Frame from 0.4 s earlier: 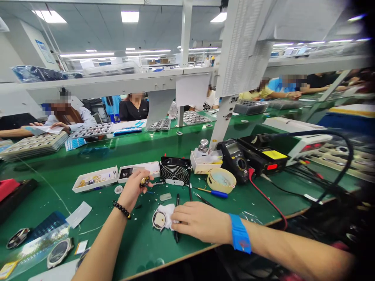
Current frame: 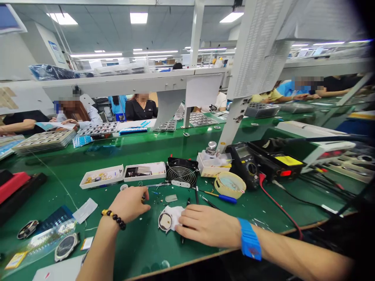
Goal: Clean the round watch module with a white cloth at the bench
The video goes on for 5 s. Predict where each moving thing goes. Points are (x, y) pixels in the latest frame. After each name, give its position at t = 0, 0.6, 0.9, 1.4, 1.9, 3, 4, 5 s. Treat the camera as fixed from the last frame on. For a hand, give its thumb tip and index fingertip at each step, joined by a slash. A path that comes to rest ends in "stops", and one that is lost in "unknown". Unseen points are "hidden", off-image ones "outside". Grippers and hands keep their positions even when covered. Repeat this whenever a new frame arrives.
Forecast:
round black and gold watch module: (144, 200) (143, 199) (142, 199) (158, 193) (159, 192) hidden (153, 197) (152, 193)
short thick black pen tool: (182, 208) (182, 165) (178, 174) (180, 166) (168, 179) hidden (236, 153) hidden
left hand: (147, 206)/(148, 203) (144, 205)/(147, 202) (142, 204)/(144, 201) (167, 196)/(163, 196) (167, 196)/(163, 197) (161, 208)/(157, 210) (168, 203)/(163, 200) (165, 197)/(161, 193)
right hand: (186, 231)/(178, 230) (181, 171)/(175, 161) (179, 174)/(173, 166) (185, 165)/(181, 152) (173, 183)/(169, 165) (159, 197)/(154, 184) (244, 148)/(240, 141) (234, 177)/(227, 172)

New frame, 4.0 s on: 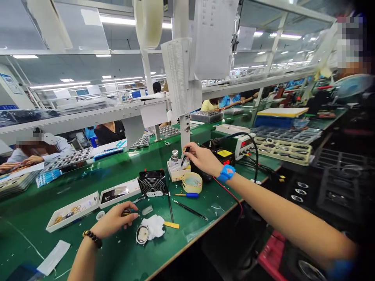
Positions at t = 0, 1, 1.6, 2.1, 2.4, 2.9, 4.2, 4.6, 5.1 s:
round black and gold watch module: (126, 212) (126, 209) (121, 196) (118, 193) (118, 193) (116, 192) (115, 190) (121, 190) (119, 190)
left hand: (139, 213)/(137, 213) (137, 208)/(136, 207) (130, 195)/(128, 190) (126, 190)/(126, 188) (126, 189)/(125, 187) (124, 190)/(125, 188) (123, 186)/(121, 187) (130, 189)/(129, 187) (127, 188)/(126, 185)
right hand: (186, 153)/(184, 148) (186, 176)/(183, 173) (172, 213)/(169, 213) (179, 208)/(175, 204) (164, 227)/(166, 224) (169, 221)/(166, 224) (137, 224)/(127, 223) (145, 208)/(136, 207) (141, 233)/(140, 222)

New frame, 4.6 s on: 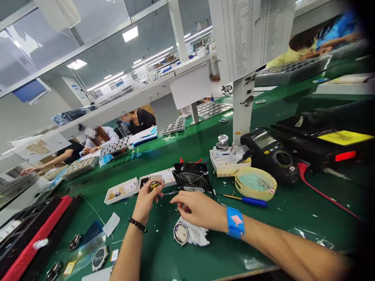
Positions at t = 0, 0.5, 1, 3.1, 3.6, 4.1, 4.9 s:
round black and gold watch module: (154, 185) (152, 184) (152, 183) hidden hidden (155, 191) (169, 188)
round silver watch case with screen: (181, 233) (181, 233) (182, 236) hidden hidden hidden (182, 191)
right hand: (181, 209)/(172, 206) (179, 237)/(177, 223) (183, 245)/(179, 234) unknown

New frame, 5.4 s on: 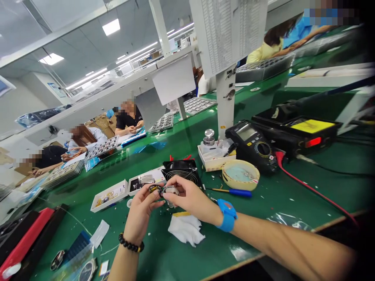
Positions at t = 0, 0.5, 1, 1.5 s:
round black and gold watch module: (155, 190) (152, 187) (158, 189) (163, 188)

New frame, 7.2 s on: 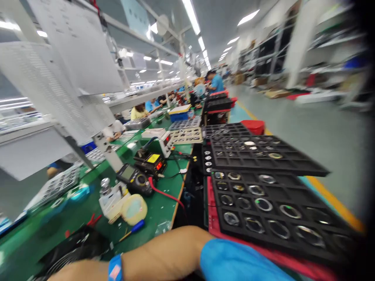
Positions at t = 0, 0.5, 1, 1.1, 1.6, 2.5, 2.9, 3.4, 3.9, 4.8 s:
black tweezers: hidden hidden hidden hidden (122, 262) outside outside outside outside outside

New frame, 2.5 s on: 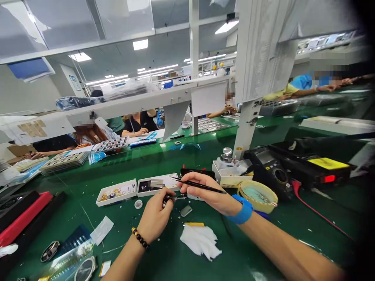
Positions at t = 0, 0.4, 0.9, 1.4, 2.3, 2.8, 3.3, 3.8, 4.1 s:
round black and gold watch module: (168, 198) (175, 204) (174, 203) (175, 202) (169, 196) (169, 195) (174, 201) stops
black tweezers: (198, 185) (193, 183) (190, 186) (191, 186) (199, 182) (196, 187) (194, 183) stops
left hand: (170, 201)/(177, 198) (178, 206)/(184, 197) (177, 204)/(184, 199) (176, 206)/(182, 202) (167, 192)/(175, 191) (167, 192)/(176, 191) (173, 198)/(182, 196) stops
right hand: (186, 189)/(179, 180) (185, 187)/(178, 185) (183, 192)/(179, 191) (182, 192)/(178, 191) (186, 184)/(182, 184) (183, 188)/(179, 187) stops

